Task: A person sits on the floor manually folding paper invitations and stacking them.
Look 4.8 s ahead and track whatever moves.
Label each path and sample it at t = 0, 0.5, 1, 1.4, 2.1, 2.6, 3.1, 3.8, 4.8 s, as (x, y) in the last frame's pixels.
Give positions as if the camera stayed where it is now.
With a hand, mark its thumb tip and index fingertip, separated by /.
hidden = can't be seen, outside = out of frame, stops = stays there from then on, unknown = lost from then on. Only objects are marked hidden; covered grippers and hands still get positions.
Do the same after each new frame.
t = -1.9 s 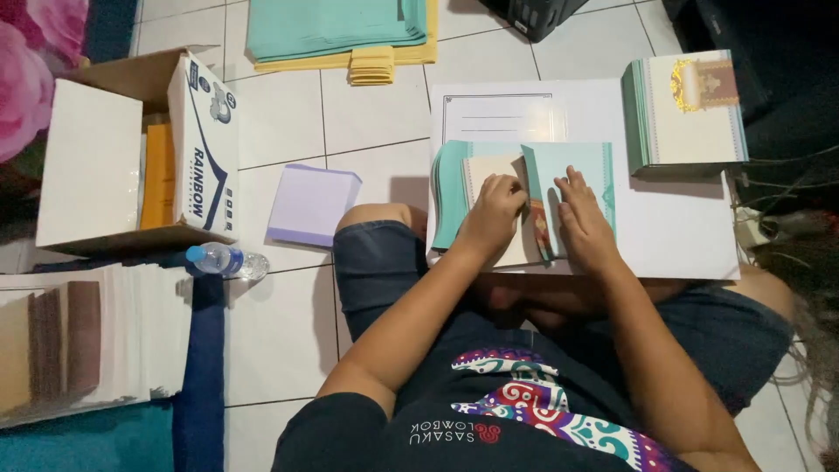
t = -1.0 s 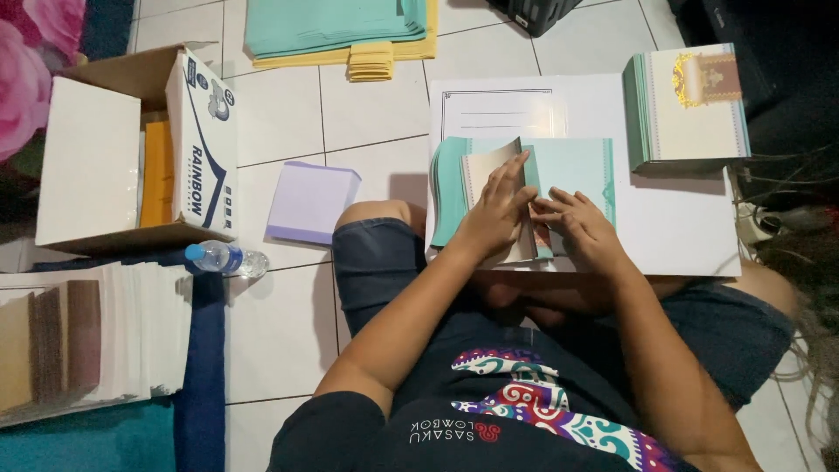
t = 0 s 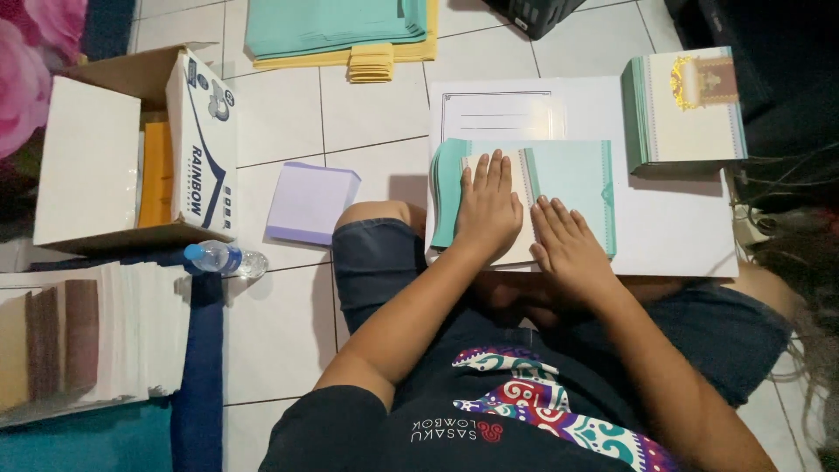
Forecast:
teal and cream paper invitation: (502, 203) (506, 211) (494, 211) (500, 210) (546, 222) (677, 99) (685, 111) (686, 101) (686, 101)
teal and cream paper invitation: (574, 181) (574, 181) (574, 181) (574, 181) (574, 181) (574, 181) (574, 181) (550, 172) (486, 179)
left hand: (513, 196)/(506, 161) (508, 199)/(502, 163) (496, 279)/(518, 227) (497, 273)/(502, 230) (541, 220)/(569, 214) (562, 397)/(552, 350) (553, 330)/(543, 321) (533, 213)/(527, 184) (497, 176)/(466, 129)
right hand: (532, 245)/(534, 208) (519, 193)/(526, 159) (532, 239)/(533, 202) (554, 236)/(531, 207) (564, 230)/(570, 208) (714, 134)/(727, 109) (722, 133)/(740, 112) (601, 213)/(616, 202) (532, 243)/(514, 219)

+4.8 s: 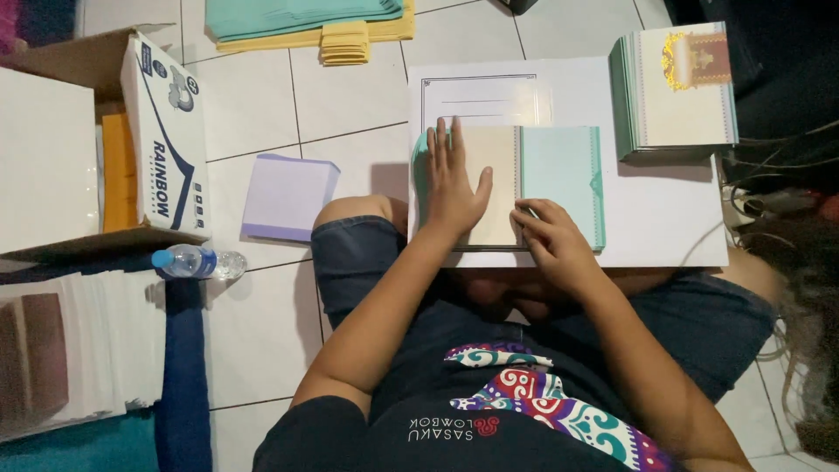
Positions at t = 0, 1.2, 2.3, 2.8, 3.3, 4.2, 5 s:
teal and cream paper invitation: (482, 187) (489, 192) (510, 200) (507, 182) (458, 184) (438, 202) (480, 189)
left hand: (489, 168)/(455, 119) (500, 179)/(494, 144) (480, 188)/(520, 155) (453, 156)/(434, 124) (515, 176)/(503, 132) (502, 176)/(505, 149) (487, 175)/(497, 154)
right hand: (526, 237)/(507, 212) (524, 186)/(515, 147) (580, 201)/(570, 177) (532, 207)/(537, 192) (527, 212)/(519, 200) (542, 227)/(522, 194) (538, 225)/(521, 192)

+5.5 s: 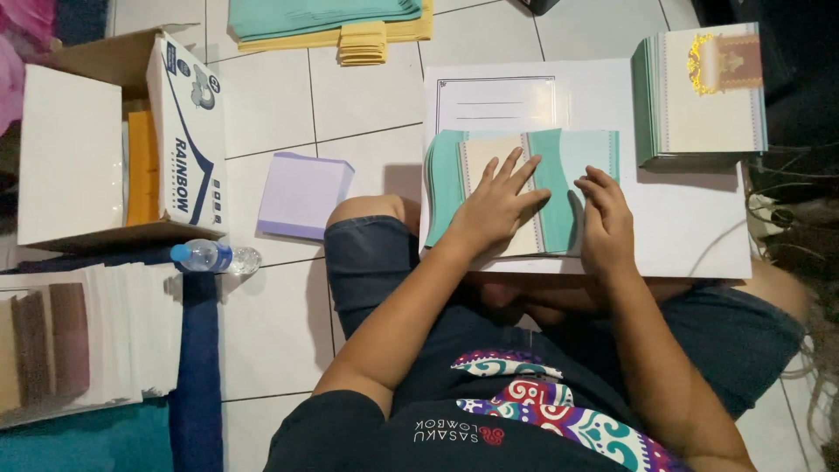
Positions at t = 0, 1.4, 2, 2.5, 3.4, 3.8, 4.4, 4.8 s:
left hand: (537, 204)/(549, 189) (517, 192)/(515, 153) (513, 185)/(501, 147) stops
right hand: (593, 199)/(574, 182) (522, 183)/(521, 149) (519, 183)/(522, 146) (523, 210)/(525, 171) (519, 183)/(523, 146) (523, 190)/(524, 153) (521, 182)/(522, 146) (530, 230)/(539, 191)

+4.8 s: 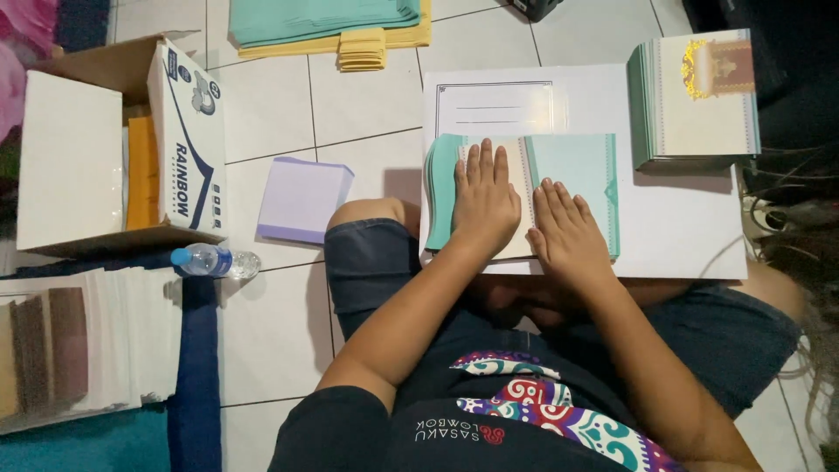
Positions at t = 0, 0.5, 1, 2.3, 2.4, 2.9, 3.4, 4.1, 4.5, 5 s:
teal and cream paper invitation: (501, 198) (503, 199) (542, 213) (692, 114) (693, 114) (702, 100) stops
teal and cream paper invitation: (578, 168) (578, 168) (578, 168) (578, 168) (578, 168) (561, 195) (535, 200) (498, 204) stops
left hand: (509, 188)/(501, 151) (517, 263)/(512, 209) (517, 238)/(545, 229) (665, 185)/(656, 137) (664, 185)/(656, 133) (547, 232)/(550, 197) (545, 225)/(542, 190) (509, 177)/(496, 134) (514, 188)/(513, 156) (514, 188)/(511, 155)
right hand: (529, 231)/(538, 192) (549, 220)/(541, 190) (576, 247)/(548, 207) (717, 154)/(750, 127) (725, 149)/(756, 124) (610, 239)/(626, 219) (613, 233)/(616, 196) (544, 246)/(533, 223) (538, 212)/(527, 175) (517, 193)/(527, 158)

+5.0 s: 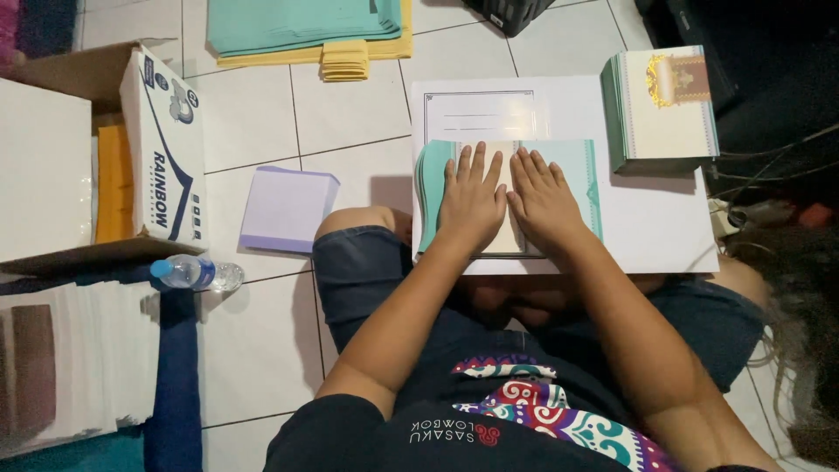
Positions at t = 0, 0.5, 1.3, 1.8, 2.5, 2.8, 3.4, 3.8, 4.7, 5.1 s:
teal and cream paper invitation: (488, 198) (490, 200) (503, 194) (492, 199) (482, 211) (469, 217) (467, 222) (466, 227) (506, 164) (498, 195)
left hand: (504, 188)/(500, 156) (493, 185)/(495, 155) (532, 214)/(551, 187) (512, 214)/(535, 205) (495, 219)/(528, 193) (493, 221)/(516, 188) (488, 225)/(511, 186) (496, 247)/(497, 186) (450, 134)/(451, 135) (458, 181)/(445, 135)
right hand: (506, 193)/(514, 159) (511, 229)/(519, 194) (545, 213)/(564, 175) (602, 204)/(609, 174) (594, 207)/(602, 177) (587, 208)/(601, 177) (585, 207)/(598, 175) (584, 206)/(597, 175) (600, 199)/(552, 193) (542, 216)/(539, 215)

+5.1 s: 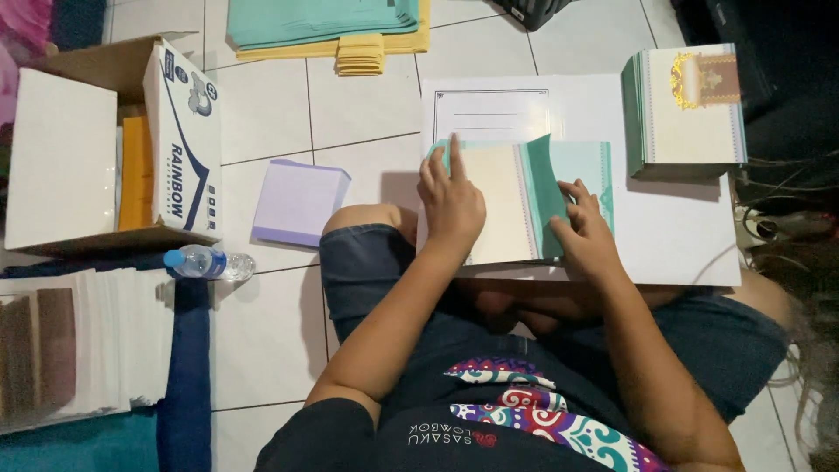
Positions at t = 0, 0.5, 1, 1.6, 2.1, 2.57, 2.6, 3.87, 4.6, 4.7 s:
left hand: (466, 183)/(455, 137) (516, 188)/(509, 155) (509, 194)/(509, 161) (510, 195)/(509, 160) (511, 200)/(509, 161) (511, 200)/(509, 162) (511, 201)/(509, 162) (533, 209)/(538, 200) (520, 198)/(526, 199) (520, 197)/(526, 199)
right hand: (552, 222)/(549, 221) (533, 233)/(520, 204) (516, 206)/(518, 170) (513, 186)/(516, 150) (519, 202)/(519, 165) (518, 208)/(519, 171) (518, 209)/(519, 172) (572, 197)/(554, 194) (546, 217)/(525, 220) (545, 214)/(524, 220)

